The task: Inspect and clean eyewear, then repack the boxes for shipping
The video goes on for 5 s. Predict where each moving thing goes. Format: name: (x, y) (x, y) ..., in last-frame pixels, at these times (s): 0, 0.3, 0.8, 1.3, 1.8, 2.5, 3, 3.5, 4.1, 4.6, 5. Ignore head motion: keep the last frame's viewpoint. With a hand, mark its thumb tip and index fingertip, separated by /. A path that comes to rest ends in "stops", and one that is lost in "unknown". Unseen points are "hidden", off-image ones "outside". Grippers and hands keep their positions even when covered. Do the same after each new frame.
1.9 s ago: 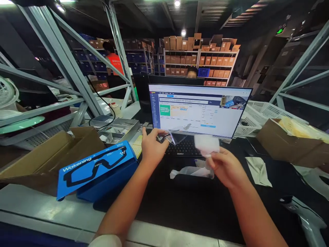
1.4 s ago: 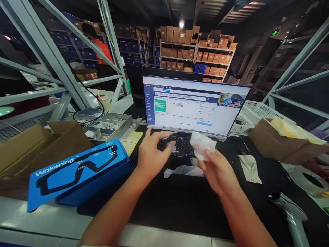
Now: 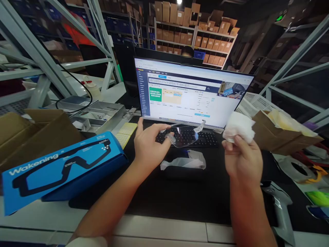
clear-lens glasses with gray arms: (184, 135) (185, 138) (182, 136) (183, 138) (184, 138) (182, 135) (184, 140) (184, 143) (185, 139) (183, 137) (183, 137)
white cleaning tissue: (239, 128) (260, 132) (196, 145) (196, 141) (199, 141) (193, 143) (195, 143) (196, 143) (198, 141) (193, 145) (188, 147)
left hand: (170, 133)/(169, 129) (171, 134)/(172, 130) (170, 136)/(171, 131) (169, 136)/(172, 130) (171, 136)/(173, 129) (172, 136)/(172, 129) (176, 138)/(177, 132) (178, 140)/(178, 134) (175, 137)/(175, 133) stops
right hand: (233, 136)/(235, 135) (245, 141)/(248, 140) (199, 155)/(193, 142) (199, 150)/(195, 136) (200, 149)/(194, 139) (193, 153)/(187, 154) (191, 149)/(190, 149) (192, 150)/(192, 148) (195, 147)/(195, 148) (193, 148)/(190, 151) (190, 148)/(189, 154)

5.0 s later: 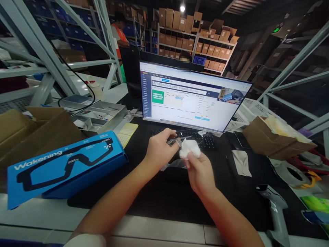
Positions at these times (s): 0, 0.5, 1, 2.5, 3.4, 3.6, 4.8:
clear-lens glasses with gray arms: (184, 139) (183, 138) (184, 139) (192, 143) (198, 156) stops
white cleaning tissue: (190, 149) (187, 147) (193, 142) hidden (222, 135) stops
left hand: (177, 139)/(176, 135) (175, 140)/(175, 134) (178, 140)/(176, 135) (179, 141)/(179, 136) (188, 151)/(188, 144) stops
right hand: (192, 149)/(190, 156) (188, 151)/(185, 153) (193, 148)/(190, 147) unknown

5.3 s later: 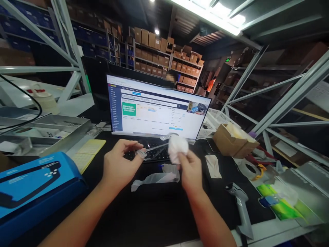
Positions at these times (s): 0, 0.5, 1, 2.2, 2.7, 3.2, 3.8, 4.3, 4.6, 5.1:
clear-lens glasses with gray arms: (155, 150) (149, 155) (151, 150) (161, 169) (153, 166) (153, 158) (147, 141) (142, 148) (160, 158) (165, 161)
white cleaning tissue: (178, 148) (159, 159) (230, 143) (183, 147) hidden hidden (156, 160) (194, 164) (194, 165) (195, 167)
left hand: (142, 150)/(137, 145) (149, 155)/(145, 150) (139, 152)/(140, 143) (161, 168)/(169, 156) (156, 166)/(158, 155) (154, 157)/(146, 151) (145, 146)/(138, 145) (136, 149)/(136, 142) (145, 154)/(146, 147) (163, 163)/(155, 158)
right hand: (180, 152)/(176, 154) (160, 167)/(154, 167) (224, 154)/(229, 147) (188, 153)/(181, 153) unknown

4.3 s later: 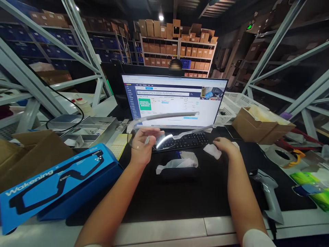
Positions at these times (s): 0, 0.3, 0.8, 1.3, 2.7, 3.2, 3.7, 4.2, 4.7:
clear-lens glasses with gray arms: (159, 136) (177, 144) (182, 147) (176, 139) (169, 144) (172, 149) (156, 126) (172, 148) (171, 145)
translucent white protective sleeve: (177, 164) (177, 164) (177, 164) (177, 164) (169, 159) (176, 161) (230, 165) (192, 194) (187, 178)
left hand: (155, 137)/(154, 131) (163, 141)/(163, 135) (180, 149)/(173, 145) (173, 142)/(167, 139) (169, 147)/(176, 143) (173, 153)/(179, 148) (158, 133)/(161, 130) (172, 153)/(179, 149) (168, 148)/(167, 145)
right hand: (214, 143)/(213, 143) (200, 147)/(195, 136) (190, 151)/(188, 152) (189, 144)/(183, 144) (182, 140)/(190, 145) (195, 141)/(199, 149) (237, 159)/(241, 160) (191, 158)/(199, 167) (185, 155)/(194, 165)

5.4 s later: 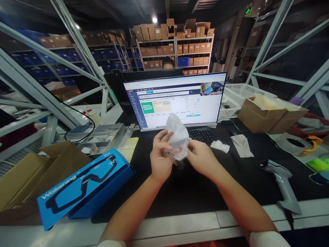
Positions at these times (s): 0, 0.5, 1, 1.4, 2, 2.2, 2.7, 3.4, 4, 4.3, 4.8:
clear-lens glasses with gray arms: (176, 150) (189, 163) (190, 151) (190, 152) hidden hidden hidden hidden hidden hidden hidden
translucent white protective sleeve: (178, 136) (189, 158) (190, 149) (189, 151) (176, 172) (178, 165) (172, 178) (218, 156) (217, 174) (212, 184) (215, 143)
gray pouch with blue drawstring: (197, 157) (197, 157) (197, 157) (197, 157) (197, 157) (197, 157) (197, 157) (195, 150) (187, 169) (177, 170) (183, 179)
left hand: (179, 149)/(171, 151) (187, 161)/(186, 153) (183, 155)/(181, 139) (184, 162)/(189, 159) (167, 158)/(172, 159) (165, 157)/(169, 159) (177, 155)/(182, 154) (191, 137)/(191, 138) (181, 161)/(180, 162) (169, 162)/(174, 166) (171, 174)/(179, 179)
right hand: (181, 147)/(189, 156) (194, 151)/(199, 154) (195, 137)/(199, 145) (194, 141)/(199, 149) (185, 145)/(192, 155) (188, 144)/(195, 155) (168, 169)/(171, 167) (204, 137)/(204, 146) (198, 163)/(201, 171) (191, 173)/(192, 179) (255, 129)/(233, 129)

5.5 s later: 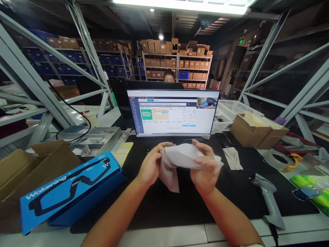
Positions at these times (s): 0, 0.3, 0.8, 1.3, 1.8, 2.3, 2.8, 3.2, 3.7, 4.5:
translucent white protective sleeve: (189, 156) (170, 153) (166, 155) (168, 152) (170, 153) (172, 154) (173, 161) (168, 154) (169, 152) hidden
gray pouch with blue drawstring: (169, 175) (158, 169) (155, 162) (157, 146) (161, 156) (163, 154) (171, 159) (168, 157) (169, 155) (176, 162)
left hand: (162, 157)/(164, 157) (149, 154)/(152, 154) (149, 144)/(151, 137) (155, 144)/(155, 146) (158, 147)/(158, 150) (166, 158)/(168, 157) (178, 164)/(177, 158) (165, 151)/(167, 151) (165, 150)/(166, 150) (138, 134)/(130, 149)
right hand: (212, 161)/(193, 163) (181, 150)/(171, 146) (173, 159)/(159, 156) (176, 153)/(168, 153) (176, 149)/(171, 148) (172, 155)/(168, 160) (175, 158)/(174, 163) (178, 159)/(174, 146) (177, 151)/(179, 157) (212, 131)/(213, 142)

